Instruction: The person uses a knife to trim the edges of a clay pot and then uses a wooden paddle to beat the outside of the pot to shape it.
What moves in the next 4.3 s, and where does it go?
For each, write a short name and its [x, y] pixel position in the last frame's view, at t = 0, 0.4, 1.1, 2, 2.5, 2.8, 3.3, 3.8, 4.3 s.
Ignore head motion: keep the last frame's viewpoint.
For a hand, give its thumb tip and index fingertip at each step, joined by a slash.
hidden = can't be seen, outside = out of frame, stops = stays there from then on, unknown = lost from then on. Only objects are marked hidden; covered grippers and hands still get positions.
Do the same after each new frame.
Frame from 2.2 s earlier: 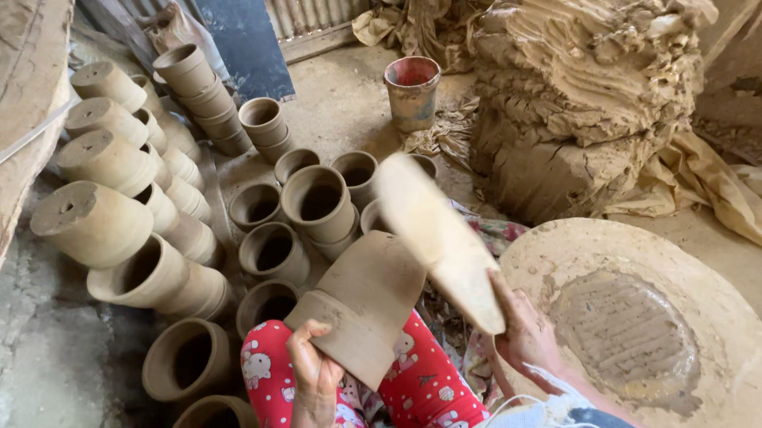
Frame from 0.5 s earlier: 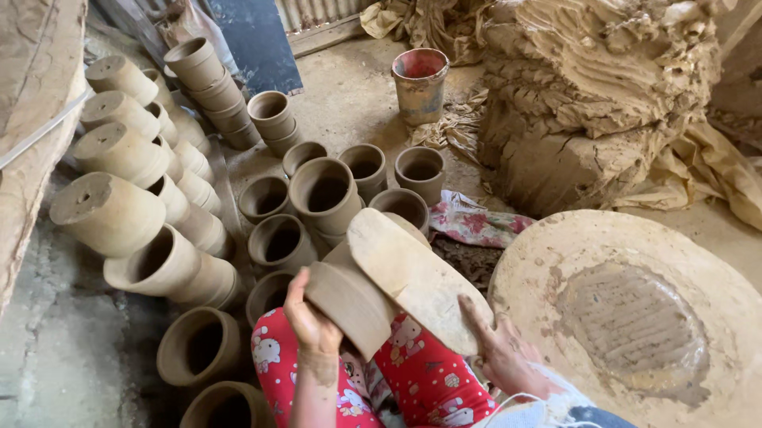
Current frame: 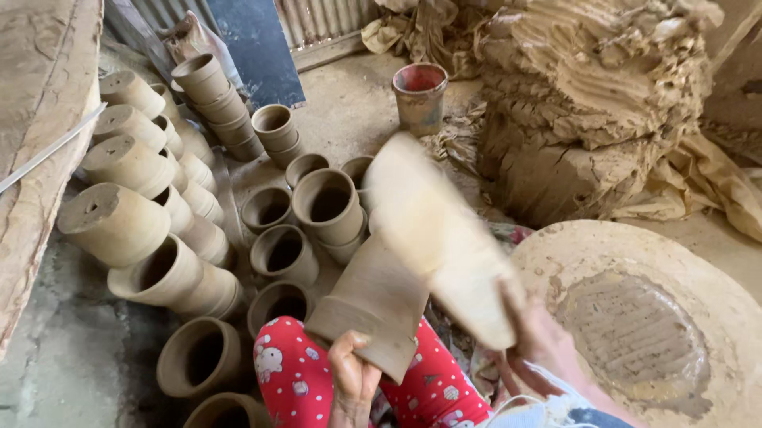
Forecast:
clay pot: [369, 309] [366, 320] [372, 304] [360, 323] [370, 325] [370, 326] [367, 305] [373, 317] [365, 327]
wooden paddle: [446, 247] [427, 305] [490, 215] [429, 300] [446, 289] [438, 297] [463, 263] [478, 229] [438, 289]
left hand: [360, 338]/[365, 308] [352, 330]/[358, 309] [366, 347]/[369, 309] [392, 358]/[395, 331] [367, 356]/[379, 320] [361, 347]/[368, 312] [321, 319]/[329, 295] [372, 368]/[373, 329] [363, 348]/[372, 326]
right hand: [506, 338]/[497, 274] [498, 370]/[480, 308] [512, 316]/[521, 262] [501, 358]/[470, 304] [537, 343]/[497, 289] [523, 351]/[490, 293] [503, 351]/[491, 297] [527, 331]/[523, 269] [510, 352]/[490, 291]

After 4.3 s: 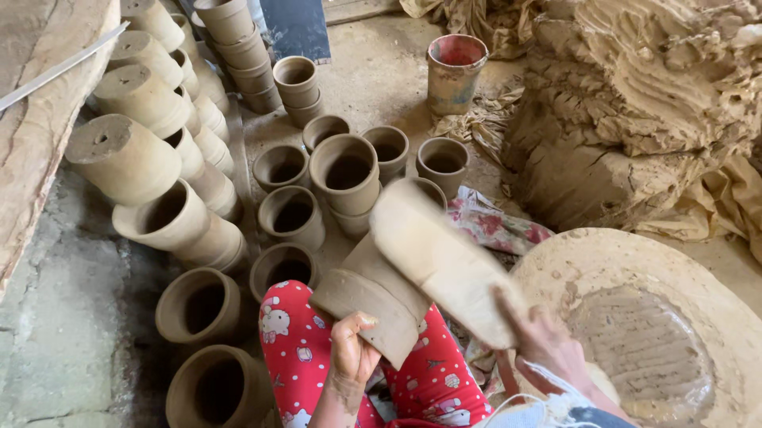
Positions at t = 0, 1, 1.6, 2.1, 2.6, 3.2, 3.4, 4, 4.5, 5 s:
clay pot: [373, 297] [373, 297] [382, 292] [372, 292] [374, 292] [378, 296] [378, 289] [382, 279] [388, 283] [389, 280]
wooden paddle: [452, 269] [458, 254] [465, 252] [451, 265] [460, 252] [456, 263] [459, 262] [526, 205] [507, 160] [434, 201]
left hand: [369, 318]/[380, 297] [393, 336]/[400, 305] [384, 321]/[392, 294] [363, 306]/[374, 282] [391, 334]/[392, 309] [386, 326]/[392, 295] [379, 308]/[386, 284] [345, 317]/[358, 287] [322, 323]/[333, 287] [328, 323]/[337, 288]
right hand: [519, 340]/[509, 278] [524, 331]/[509, 267] [516, 336]/[512, 274] [499, 338]/[490, 285] [517, 331]/[506, 275] [529, 332]/[510, 275] [517, 345]/[498, 291] [511, 314]/[544, 259] [578, 314]/[581, 220] [522, 336]/[514, 264]

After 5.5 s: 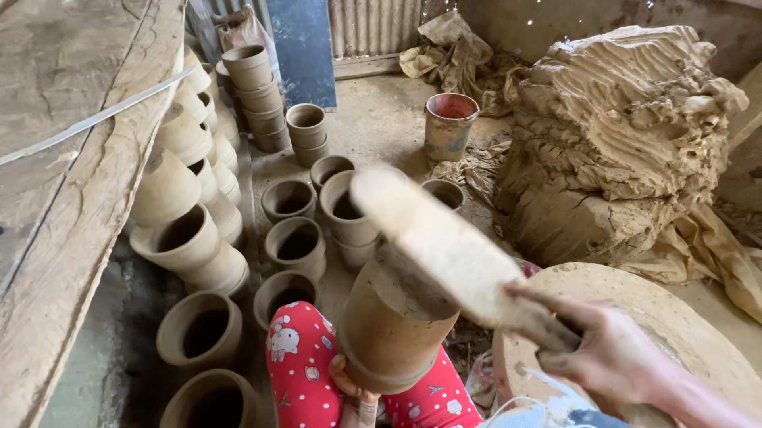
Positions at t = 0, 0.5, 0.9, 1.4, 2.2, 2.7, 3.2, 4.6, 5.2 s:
clay pot: [396, 321] [390, 335] [393, 327] [359, 285] [376, 280] [355, 282] [352, 292] [341, 278] [336, 278]
wooden paddle: [452, 256] [439, 283] [454, 283] [626, 359] [619, 368] stops
knife: hidden hidden hidden hidden hidden hidden hidden [449, 369] [415, 346]
left hand: [334, 351]/[343, 317] [338, 351]/[347, 318] [350, 351]/[360, 320] [387, 315]/[369, 321] [305, 290]/[325, 264] [291, 287]/[302, 263] [391, 356]/[366, 305] [302, 223]/[295, 251] [292, 225]/[292, 235]
right hand: [529, 365]/[494, 296] [530, 380]/[486, 304] [546, 388]/[510, 316] outside/[643, 402] [449, 263]/[420, 250] [454, 266]/[445, 260] [428, 351]/[428, 335] [468, 393]/[466, 370] [424, 373]/[417, 341]

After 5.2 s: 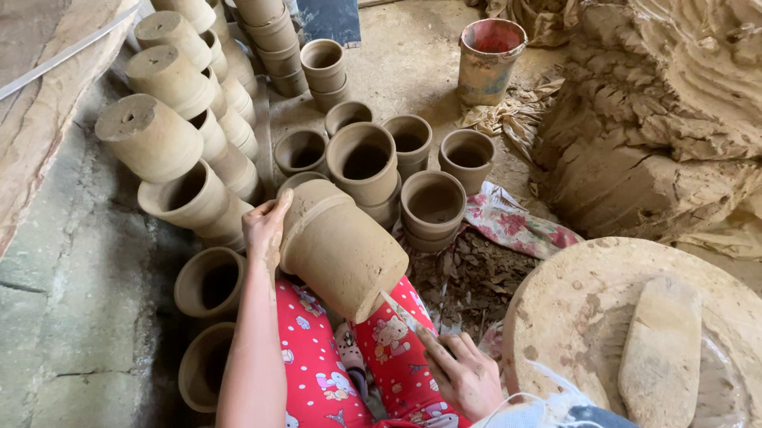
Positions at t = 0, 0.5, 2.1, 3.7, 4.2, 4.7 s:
clay pot: [341, 250] [347, 249] outside outside outside outside
knife: [419, 331] [403, 309] hidden hidden hidden hidden
left hand: [289, 193]/[291, 203] [296, 191]/[298, 200] [457, 265]/[438, 284] unknown
right hand: [429, 359]/[421, 327] [405, 311]/[403, 306] outside outside outside outside

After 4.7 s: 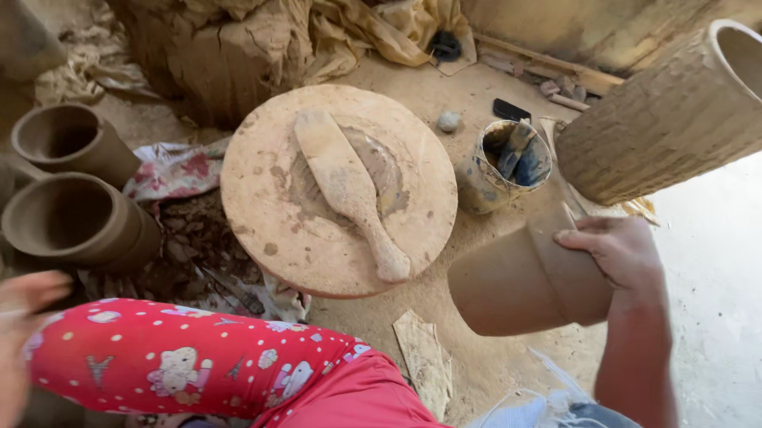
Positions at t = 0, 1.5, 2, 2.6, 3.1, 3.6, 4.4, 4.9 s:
clay pot: [533, 276] [49, 334] [40, 335] outside outside outside [4, 350] [35, 345]
wooden paddle: [345, 184] [345, 184] [277, 145] [67, 248] [43, 105] [109, 265] [107, 227] [355, 175]
right hand: [562, 240]/[569, 233] [353, 232]/[357, 199] [337, 236]/[329, 173] [259, 306]/[187, 258] [278, 269]/[230, 199] [270, 316]/[195, 270] [267, 303]/[208, 250] [361, 232]/[360, 200]

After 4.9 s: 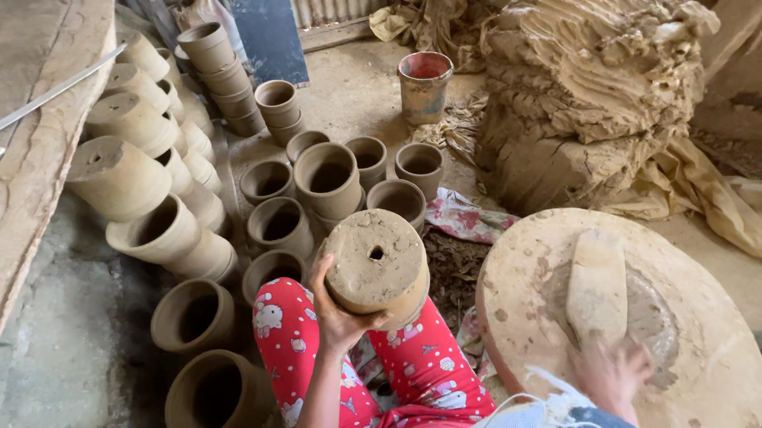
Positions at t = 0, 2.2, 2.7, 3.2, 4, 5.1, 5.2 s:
clay pot: [376, 269] outside outside outside hidden hidden hidden
clay pot: hidden hidden hidden [366, 167] [351, 196] [389, 248] [392, 257]
right hand: [569, 349]/[588, 320] outside outside [729, 413]/outside [366, 214]/[378, 200] [475, 224]/[447, 222] [479, 229]/[446, 231]

